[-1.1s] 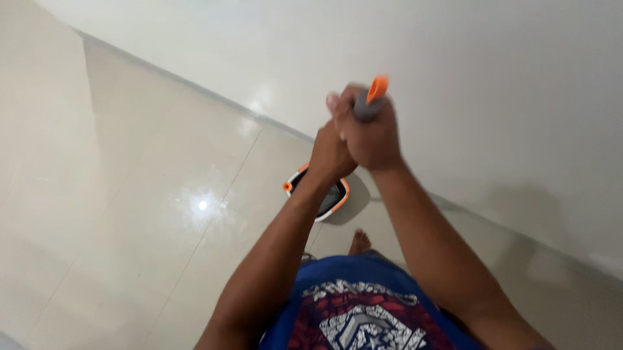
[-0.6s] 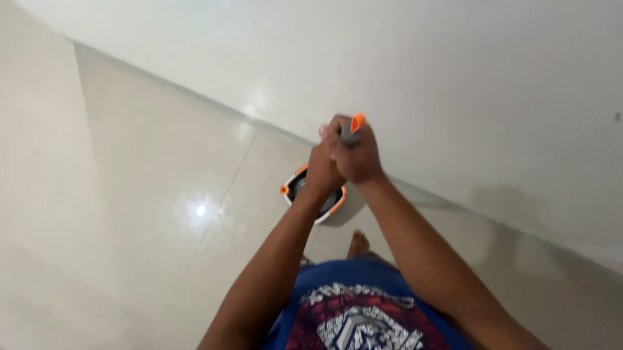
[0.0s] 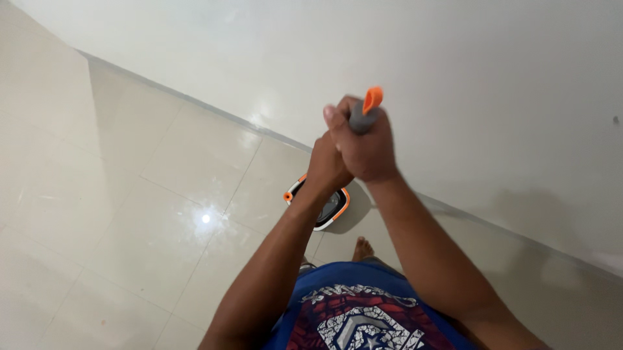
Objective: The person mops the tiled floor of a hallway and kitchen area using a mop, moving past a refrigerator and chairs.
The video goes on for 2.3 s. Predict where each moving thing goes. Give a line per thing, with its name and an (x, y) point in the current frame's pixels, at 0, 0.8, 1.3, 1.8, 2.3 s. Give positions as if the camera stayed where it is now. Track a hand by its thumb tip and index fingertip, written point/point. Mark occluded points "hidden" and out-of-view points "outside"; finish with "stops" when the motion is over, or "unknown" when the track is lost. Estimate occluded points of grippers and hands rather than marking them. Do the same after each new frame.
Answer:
mop with gray and orange handle: (363, 117) (357, 140) (355, 133) (365, 113) (341, 148)
left hand: (365, 142)/(356, 139) (361, 152)/(355, 143) (358, 156)/(352, 152) (366, 146)/(357, 141) (351, 164)/(345, 158)
right hand: (327, 107)/(343, 133) (321, 129)/(336, 151) (322, 134)/(339, 154) (326, 118)/(346, 141) (312, 153)/(326, 166)

